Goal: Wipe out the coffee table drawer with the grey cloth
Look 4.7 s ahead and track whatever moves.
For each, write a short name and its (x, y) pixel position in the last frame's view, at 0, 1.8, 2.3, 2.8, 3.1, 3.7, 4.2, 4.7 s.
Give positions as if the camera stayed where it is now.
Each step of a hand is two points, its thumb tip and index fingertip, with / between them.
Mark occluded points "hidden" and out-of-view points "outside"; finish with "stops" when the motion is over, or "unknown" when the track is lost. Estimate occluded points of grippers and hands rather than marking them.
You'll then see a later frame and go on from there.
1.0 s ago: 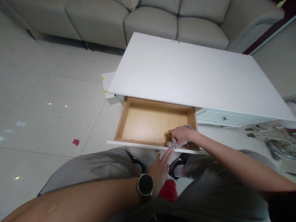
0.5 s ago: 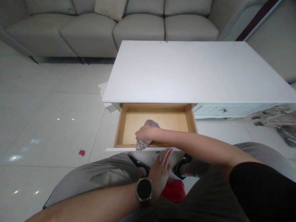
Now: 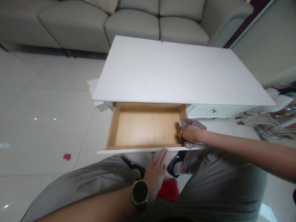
grey patterned cloth: hidden hidden hidden (188, 131) (191, 132) (189, 124) (165, 123) (119, 123)
white-fronted wooden drawer: (148, 128) (148, 128) (148, 128) (147, 122) (148, 121) (148, 117) (150, 117) (151, 119)
left hand: (162, 167)/(164, 161) (163, 167)/(165, 165) (163, 163)/(166, 162) (162, 152)/(163, 152) (159, 151)/(162, 149) (164, 138)/(166, 132) (101, 131)/(106, 124) (104, 114)/(103, 113)

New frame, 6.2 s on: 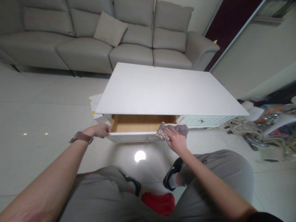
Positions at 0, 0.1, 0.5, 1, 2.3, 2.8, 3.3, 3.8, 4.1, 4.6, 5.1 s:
grey patterned cloth: (172, 131) (161, 131) (124, 131) (147, 131) (117, 131) (165, 131) (174, 126) (174, 125) (174, 123) (171, 124) (129, 124)
left hand: (108, 135)/(109, 135) (108, 135)/(108, 135) (106, 136)/(109, 134) (105, 130)/(105, 130) unknown
right hand: (169, 139)/(164, 130) (156, 141)/(151, 131) (112, 138)/(110, 133) (148, 141)/(138, 132) (106, 142)/(102, 142) (168, 138)/(157, 132) (176, 133)/(167, 125) (175, 131)/(166, 122) (174, 129)/(166, 120) (171, 132)/(162, 129) (123, 135)/(116, 132)

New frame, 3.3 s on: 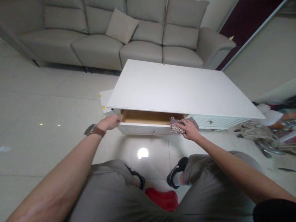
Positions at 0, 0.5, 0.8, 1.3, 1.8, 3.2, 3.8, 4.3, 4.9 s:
grey patterned cloth: (182, 125) (182, 124) (182, 122) (179, 123) (137, 120) (141, 121) (188, 123) (191, 127) (179, 136)
right hand: (184, 132)/(174, 124) (182, 131)/(174, 121) (181, 129)/(174, 118) (179, 131)/(170, 128) (131, 130)/(125, 127) (134, 130)/(130, 128) (185, 134)/(176, 131) (192, 135)/(185, 129) (183, 135)/(181, 127)

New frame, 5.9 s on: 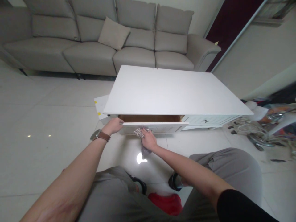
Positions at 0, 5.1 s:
left hand: (122, 126)/(125, 125) (120, 130)/(118, 130)

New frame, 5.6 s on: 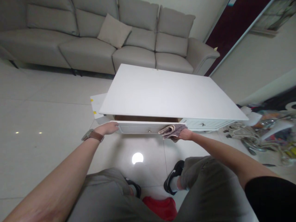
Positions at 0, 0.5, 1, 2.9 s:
grey patterned cloth: hidden (166, 134) (122, 136) hidden
left hand: (118, 128)/(120, 127) (116, 128)/(117, 124) (111, 125)/(114, 124) (131, 132)/(131, 127)

